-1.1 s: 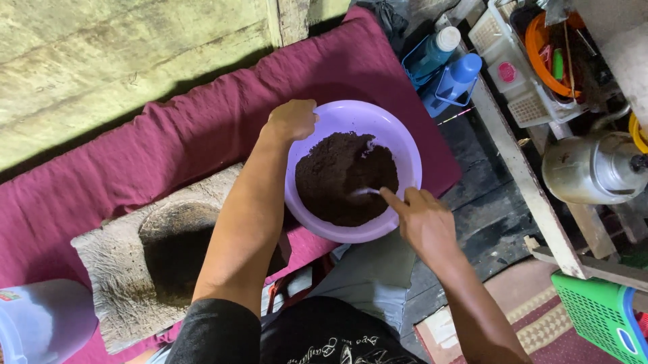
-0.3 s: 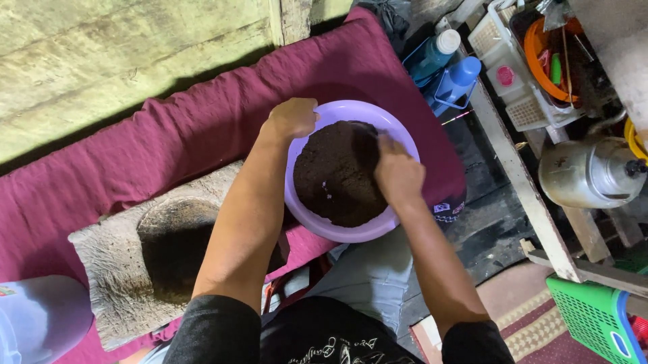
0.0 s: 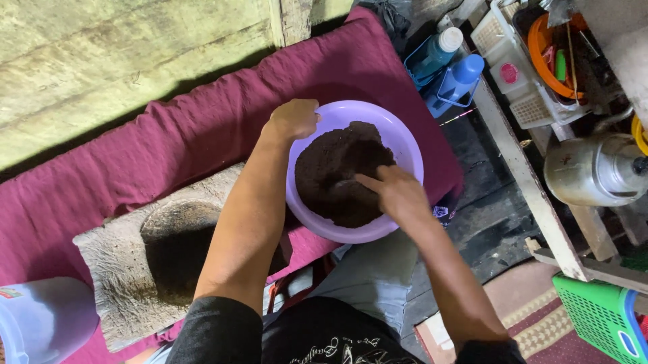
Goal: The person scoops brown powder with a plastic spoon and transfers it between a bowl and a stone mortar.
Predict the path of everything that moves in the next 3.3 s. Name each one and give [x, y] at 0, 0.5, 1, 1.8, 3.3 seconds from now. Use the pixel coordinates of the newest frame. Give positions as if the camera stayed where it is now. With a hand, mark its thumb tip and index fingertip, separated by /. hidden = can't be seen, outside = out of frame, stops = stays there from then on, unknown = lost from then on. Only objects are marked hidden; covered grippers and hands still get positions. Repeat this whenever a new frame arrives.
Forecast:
small spoon: [349, 182] [356, 179] [379, 165] [364, 146] [379, 127]
right hand: [381, 188]/[361, 181] [388, 183]/[372, 179] [411, 187]/[398, 179] [381, 153]/[370, 149] [409, 150]/[403, 144]

